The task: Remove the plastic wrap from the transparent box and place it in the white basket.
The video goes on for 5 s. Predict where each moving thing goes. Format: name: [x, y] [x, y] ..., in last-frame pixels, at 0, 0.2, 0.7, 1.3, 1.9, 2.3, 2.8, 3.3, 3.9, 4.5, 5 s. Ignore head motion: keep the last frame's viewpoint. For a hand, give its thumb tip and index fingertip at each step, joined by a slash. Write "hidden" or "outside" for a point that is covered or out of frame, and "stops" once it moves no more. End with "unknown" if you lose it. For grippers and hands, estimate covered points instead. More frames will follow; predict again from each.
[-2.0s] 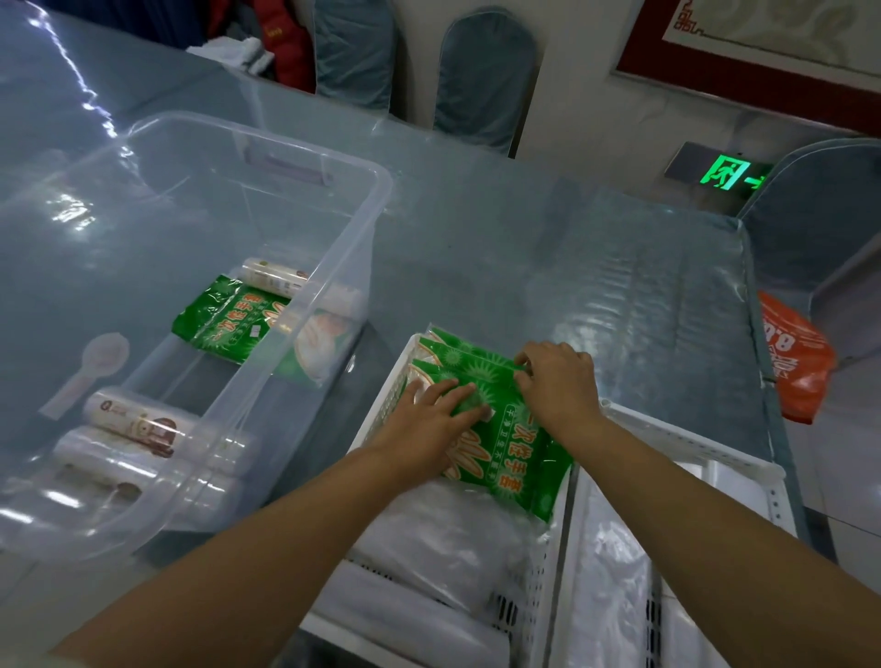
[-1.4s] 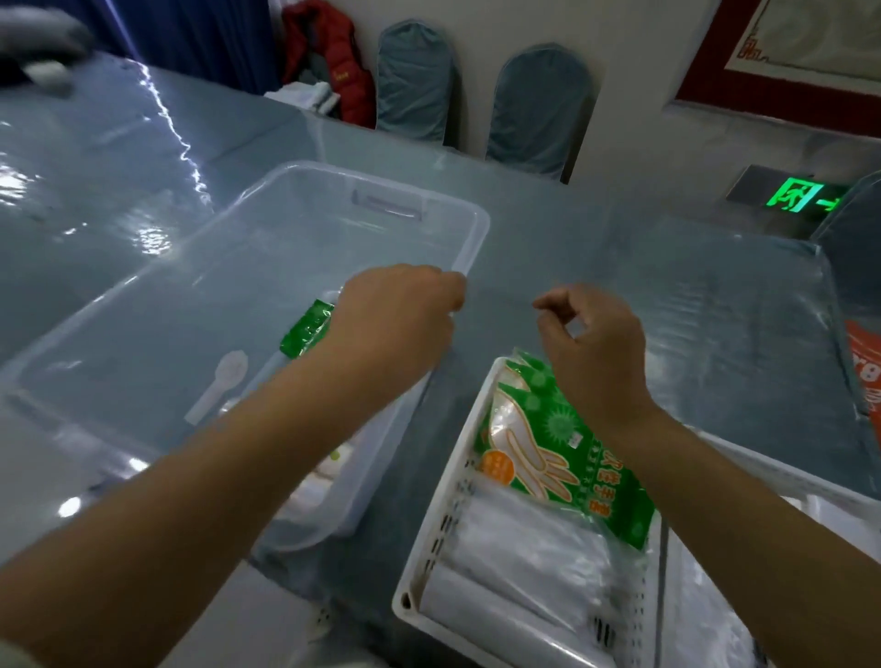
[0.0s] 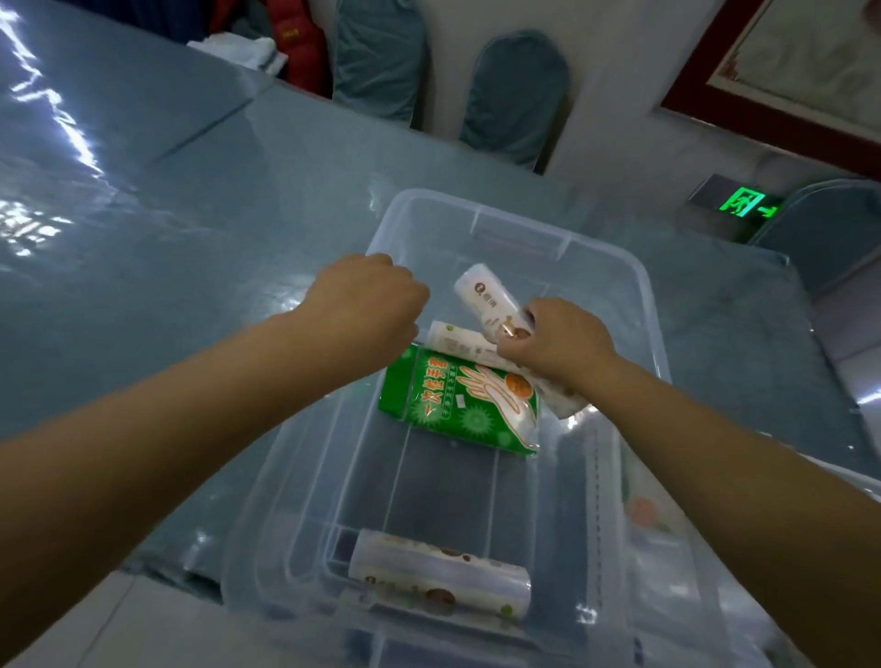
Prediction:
printed plastic wrap roll: [516, 335] [593, 295] [632, 311] [670, 301] outside outside [878, 552] outside [880, 537] outside outside
printed plastic wrap roll: [475, 346] [475, 346] [494, 358] [528, 329] [812, 428] [730, 627] [706, 627] stops
bunch of clear disposable gloves: [671, 576] [671, 576] [671, 576] [671, 576] [671, 576] [671, 576] [671, 576] [688, 572] [716, 441] [681, 562] [683, 570]
left hand: [411, 313]/[407, 303] [453, 335]/[452, 326] [475, 362]/[476, 334] [524, 358]/[518, 320] [837, 479]/[816, 420] [737, 652]/[726, 587] [718, 569]/[716, 523] [700, 587]/[690, 574] [732, 460]/[727, 460] [702, 586]/[678, 556] [691, 578]/[672, 566]
right hand: [497, 347]/[523, 336] [571, 295]/[602, 304] [612, 305]/[629, 306] [651, 292]/[650, 299] outside outside [869, 547]/[874, 536] outside [861, 535]/[868, 517] outside/[872, 523] outside/[879, 524]

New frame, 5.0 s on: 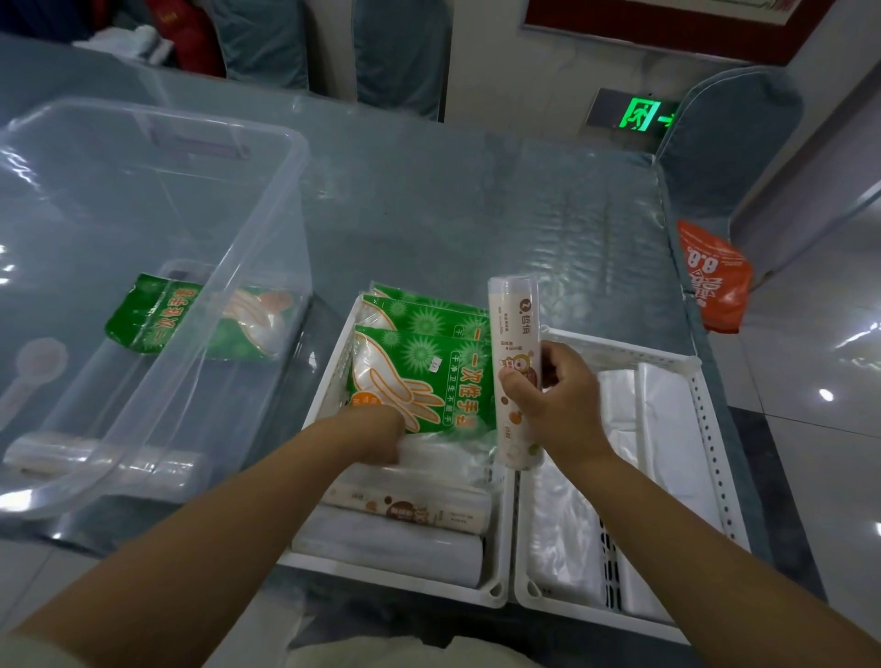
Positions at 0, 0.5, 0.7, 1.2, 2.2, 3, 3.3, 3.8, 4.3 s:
printed plastic wrap roll: [518, 372] [520, 371] [512, 369] [506, 361] [410, 455] stops
bunch of clear disposable gloves: [440, 459] [442, 455] [443, 457] [436, 434] [438, 370] [419, 401] [414, 390] [422, 393] [425, 393]
stack of green glove packets: [424, 361] [424, 361] [424, 361] [424, 361] [424, 361] [424, 361] [424, 361] [424, 361] [433, 324]
left hand: [392, 452]/[387, 446] [399, 453]/[410, 436] [398, 459]/[395, 458] [397, 423]/[402, 417] [397, 349]/[397, 350] [385, 406]/[390, 344] [382, 368]/[384, 318] [377, 398]/[410, 347] [400, 330]/[403, 313]
right hand: [503, 370]/[515, 358] [505, 368]/[518, 358] [497, 367]/[509, 354] [491, 364]/[506, 346] [491, 368]/[486, 378] [447, 403]/[444, 369] [454, 422]/[441, 369] [460, 422]/[452, 378] [465, 292]/[462, 291]

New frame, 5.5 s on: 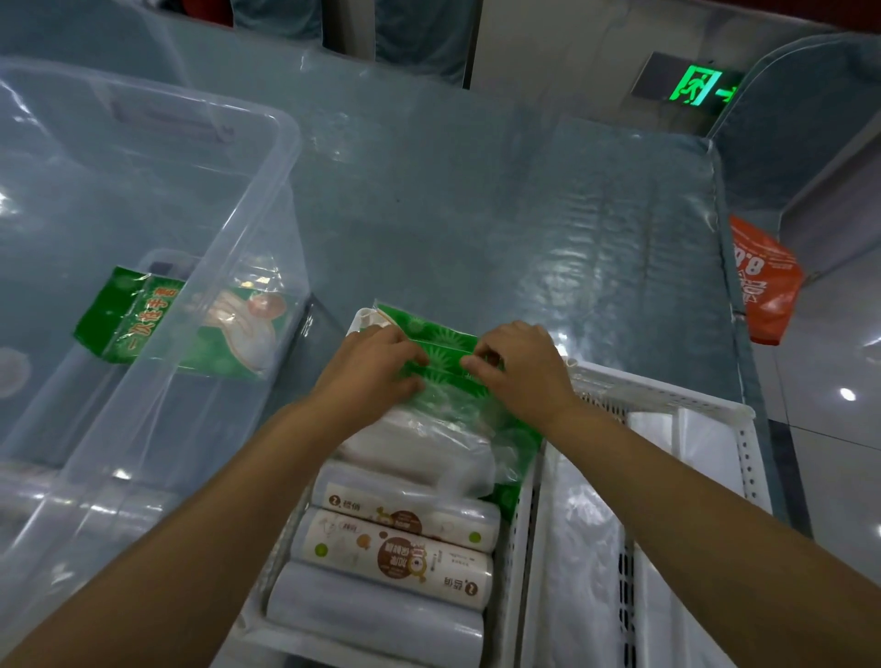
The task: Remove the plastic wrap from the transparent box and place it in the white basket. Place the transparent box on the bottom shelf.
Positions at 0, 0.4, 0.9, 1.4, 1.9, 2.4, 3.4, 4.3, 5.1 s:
transparent plastic storage box: [131, 324] [131, 324] [131, 324] [131, 324] [131, 324] [191, 324] [448, 505] outside outside
bunch of clear disposable gloves: [429, 441] [420, 438] [419, 433] [424, 428] [449, 389] [449, 389] [449, 389] [449, 389] hidden
stack of green glove packets: [443, 358] [478, 394] [478, 394] [478, 394] [478, 394] [478, 394] [478, 394] [478, 394] hidden
left hand: [421, 377]/[425, 351] [390, 474]/[399, 393] [376, 447]/[378, 381] [363, 431]/[377, 401] outside outside unknown
right hand: [462, 356]/[479, 361] [443, 477]/[437, 419] [463, 455]/[466, 419] [465, 443]/[462, 418] [260, 387]/[249, 372] [55, 402]/[108, 365] unknown

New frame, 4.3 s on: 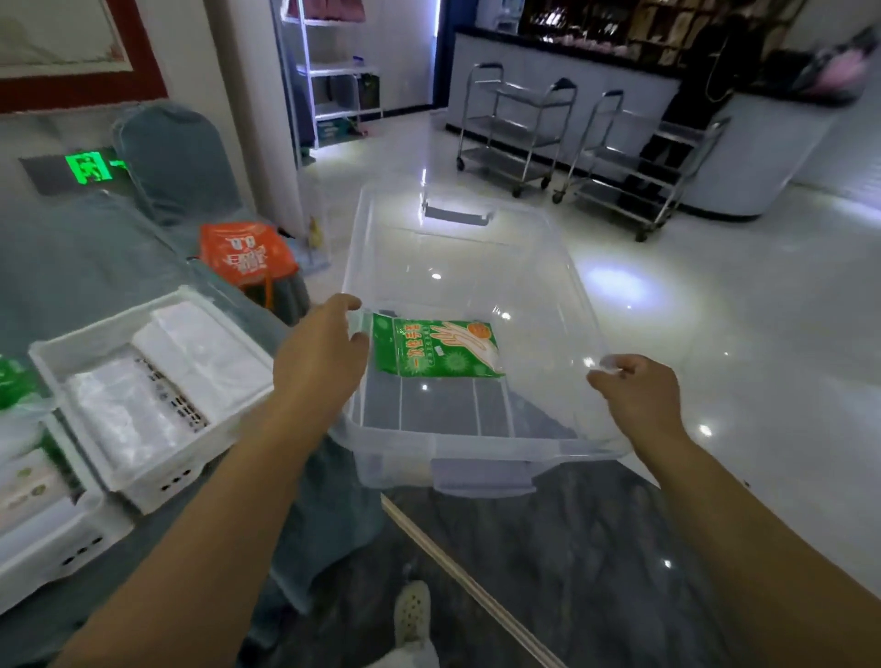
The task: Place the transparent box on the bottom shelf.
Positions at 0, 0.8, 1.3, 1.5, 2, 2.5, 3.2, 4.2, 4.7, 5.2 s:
transparent plastic storage box: [461, 344] [526, 288] [512, 258] [496, 238] [480, 185] [454, 155] [425, 124] [380, 101] [375, 91] [364, 90]
left hand: [361, 325]/[355, 292] [484, 249]/[480, 235] [491, 217]/[483, 207] [478, 198]/[469, 190] [458, 155]/[450, 149] [442, 126]/[435, 122] [407, 95]/[402, 93] [369, 73]/[366, 72] [361, 65]/[356, 66] [353, 64]/[349, 65]
right hand: [591, 368]/[601, 357] [604, 268]/[610, 268] [580, 217]/[582, 216] [559, 201]/[560, 201] [528, 153]/[531, 153] [497, 123]/[498, 122] [454, 93]/[455, 94] [404, 73]/[404, 73] [395, 63]/[396, 64] [383, 61]/[384, 63]

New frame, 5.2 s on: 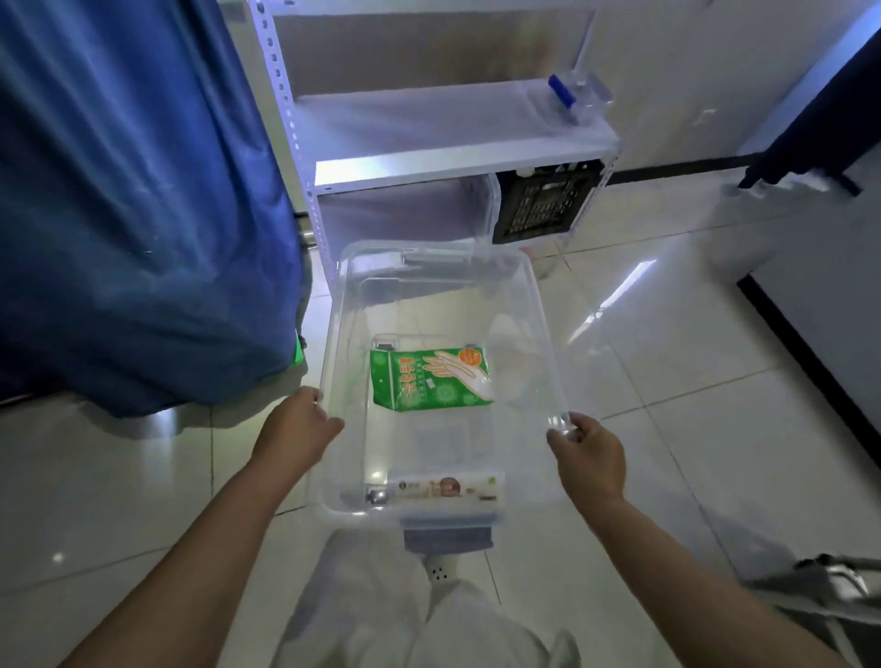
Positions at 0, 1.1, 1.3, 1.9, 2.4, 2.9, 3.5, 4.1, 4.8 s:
transparent plastic storage box: [438, 388] [413, 239] [411, 234] [407, 224] [407, 230] [403, 228] [399, 215] [402, 222] [396, 206]
transparent box lid: [482, 207] [482, 207] [482, 207] [482, 207] [482, 206] [459, 212] [411, 230] [406, 236] [392, 221]
left hand: [338, 421]/[322, 397] [363, 252]/[353, 251] [365, 244]/[355, 237] [363, 240]/[357, 235] [369, 249]/[359, 249] [369, 252]/[358, 250] [356, 251]/[361, 239] [370, 256]/[369, 263] [364, 216]/[359, 216]
right hand: [553, 433]/[558, 420] [473, 246]/[475, 243] [466, 237]/[469, 232] [453, 215]/[459, 214] [487, 184]/[486, 194] [447, 215]/[454, 211] [368, 263]/[373, 246] [435, 238]/[436, 228] [438, 210]/[442, 204]

